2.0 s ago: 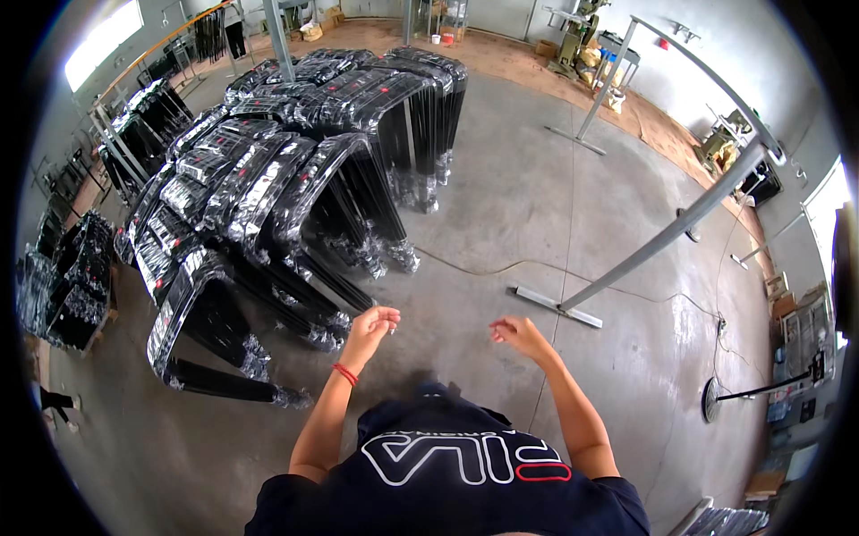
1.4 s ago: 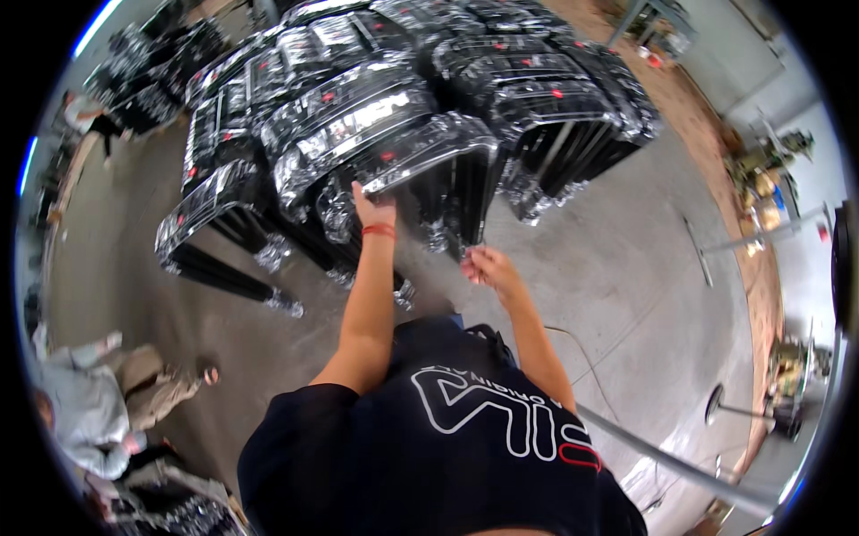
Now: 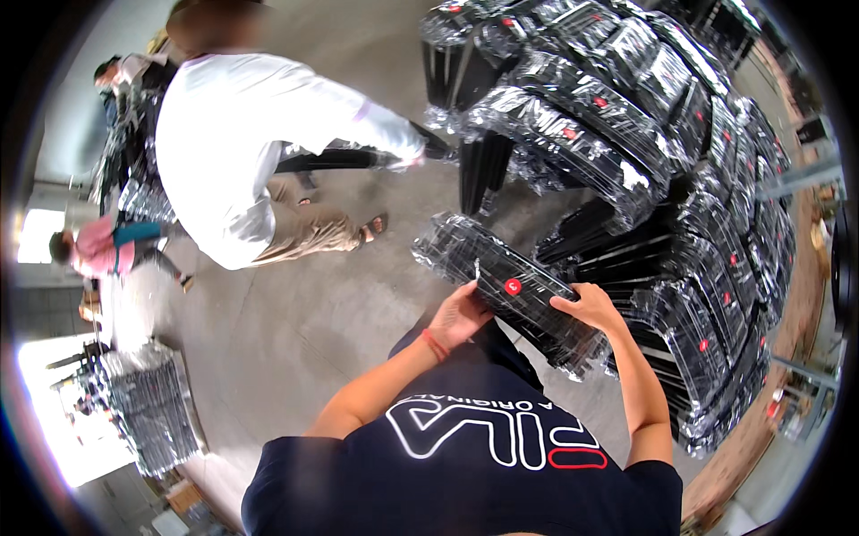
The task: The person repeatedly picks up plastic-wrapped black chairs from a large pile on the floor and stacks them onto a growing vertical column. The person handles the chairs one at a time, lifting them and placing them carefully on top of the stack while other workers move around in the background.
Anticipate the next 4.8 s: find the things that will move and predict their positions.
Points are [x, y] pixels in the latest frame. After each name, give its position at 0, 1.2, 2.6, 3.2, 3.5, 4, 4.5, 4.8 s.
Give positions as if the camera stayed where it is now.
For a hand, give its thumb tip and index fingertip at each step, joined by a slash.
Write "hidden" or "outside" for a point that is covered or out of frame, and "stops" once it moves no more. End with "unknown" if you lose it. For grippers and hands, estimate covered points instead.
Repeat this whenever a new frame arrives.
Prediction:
plastic-wrapped black chair frame bundle: [510, 291] [369, 301] [197, 164] [165, 152] [162, 129] [151, 110] [145, 110] [141, 105]
left hand: [472, 282]/[488, 277] [411, 296]/[404, 292] [231, 176]/[229, 175] [188, 158]/[188, 157] [184, 140]/[189, 135] [165, 120]/[168, 117] [157, 121]/[161, 119] [158, 113]/[159, 114]
right hand: [553, 302]/[568, 299] [476, 298]/[507, 298] [259, 143]/[284, 144] [202, 124]/[216, 121] [192, 107]/[205, 106] [172, 93]/[182, 89] [163, 98]/[170, 95] [160, 100]/[166, 97]

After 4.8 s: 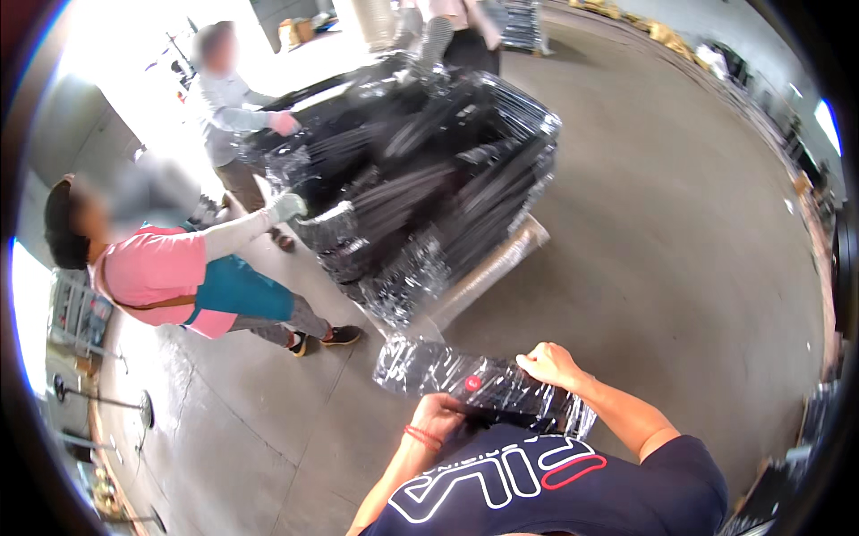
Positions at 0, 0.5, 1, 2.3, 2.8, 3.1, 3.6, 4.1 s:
plastic-wrapped black chair frame bundle: [481, 386] [498, 331] [500, 315] [504, 313] [505, 313] [506, 318] [496, 298] [498, 323]
left hand: [466, 413]/[466, 410] [496, 360]/[496, 357] [487, 343]/[488, 340] [451, 300]/[452, 297] [453, 303]/[454, 300] [455, 307]/[455, 305] [446, 281]/[445, 282] [401, 325]/[415, 327]
right hand: [523, 359]/[533, 371] [519, 290]/[528, 298] [517, 275]/[528, 279] [510, 275]/[522, 282] [513, 274]/[524, 284] [515, 280]/[527, 287] [505, 255]/[515, 263] [594, 278]/[578, 296]

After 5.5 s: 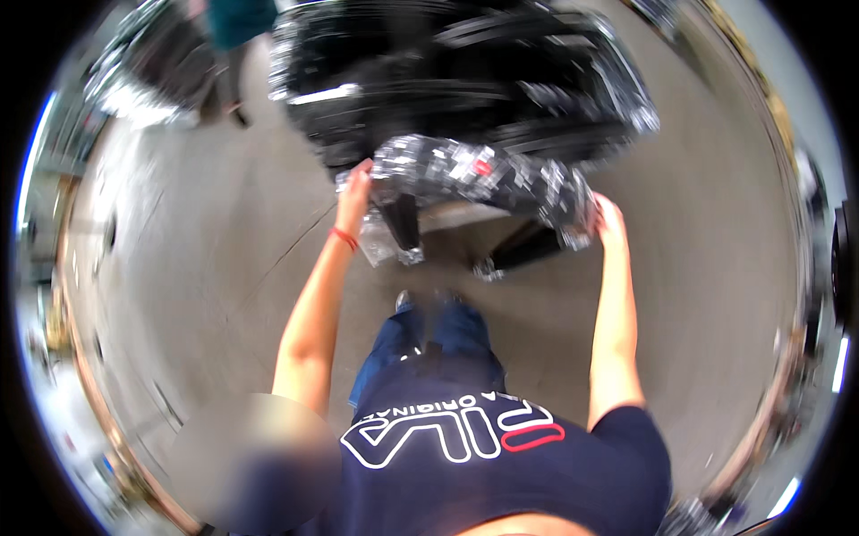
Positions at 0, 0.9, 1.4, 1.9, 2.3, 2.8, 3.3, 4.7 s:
left hand: [366, 170]/[372, 162] [415, 534]/[408, 530] outside outside outside outside outside outside
right hand: [599, 197]/[591, 194] [363, 500]/[365, 499] [327, 532]/[330, 531] outside outside outside outside outside

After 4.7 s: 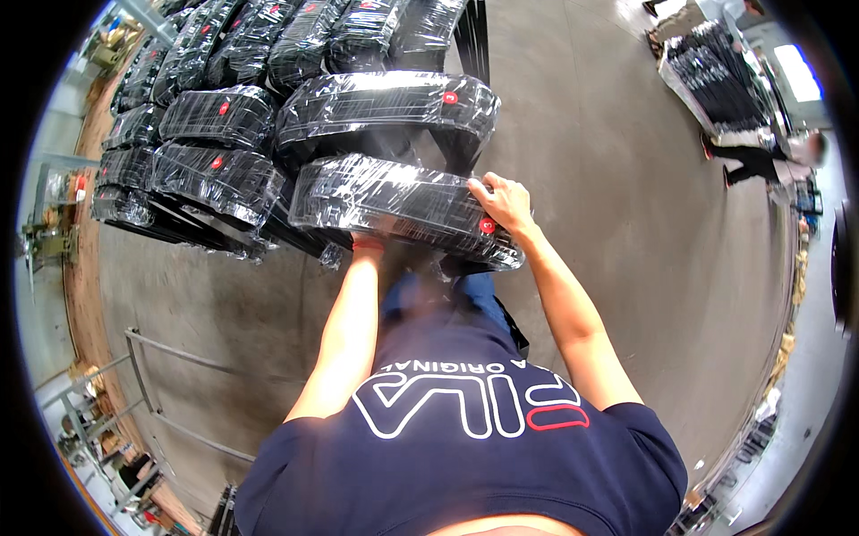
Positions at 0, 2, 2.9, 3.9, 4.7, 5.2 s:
plastic-wrapped black chair frame bundle: [405, 209] [735, 139] [712, 57] [701, 49] hidden hidden
right hand: [472, 184]/[485, 188] [751, 147]/[743, 155] [726, 71]/[723, 76] [718, 62]/[717, 61] [690, 137]/[683, 139] [615, 160]/[609, 164]

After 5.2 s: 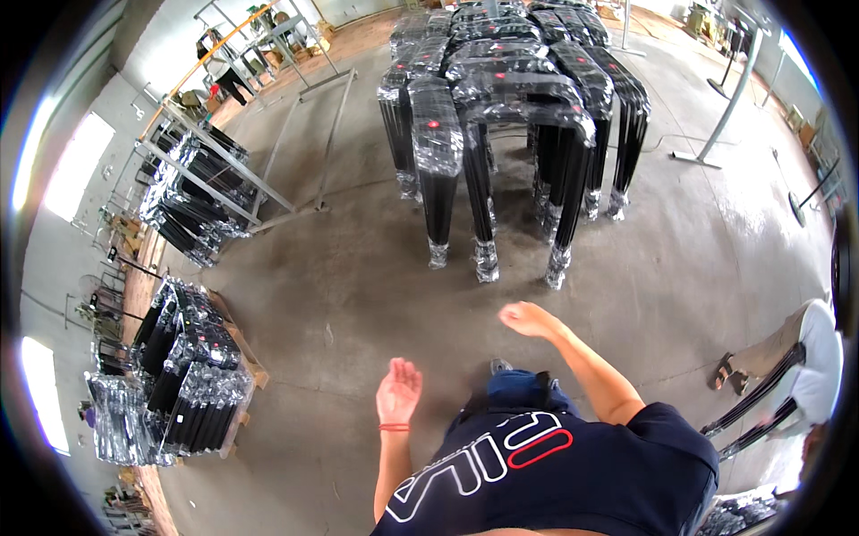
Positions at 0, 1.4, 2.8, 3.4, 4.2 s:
plastic-wrapped black chair frame bundle: hidden [383, 29] [396, 41] [363, 43] [296, 78]
left hand: [391, 375]/[393, 364] [321, 71]/[324, 65] [407, 62]/[414, 55] [366, 63]/[373, 58] [328, 82]/[331, 80]
right hand: [504, 321]/[502, 323] [374, 50]/[387, 48] [407, 34]/[411, 37] [375, 49]/[371, 62] [286, 91]/[281, 104]

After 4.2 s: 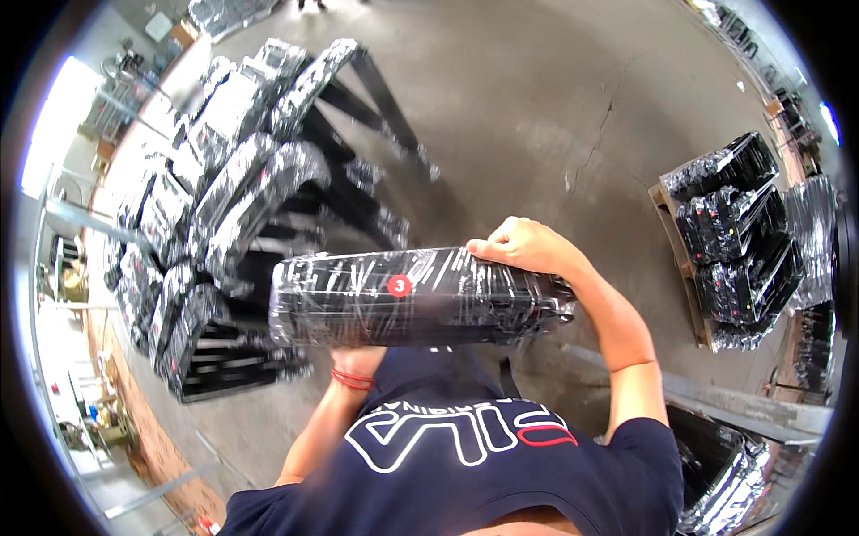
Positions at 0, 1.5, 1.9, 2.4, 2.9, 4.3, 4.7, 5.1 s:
plastic-wrapped black chair frame bundle: [419, 295] outside outside outside outside hidden hidden hidden
left hand: [364, 314]/[356, 289] outside outside outside outside outside outside [494, 29]/[491, 40]
right hand: [472, 249]/[505, 265] outside outside outside outside outside outside [373, 23]/[365, 35]

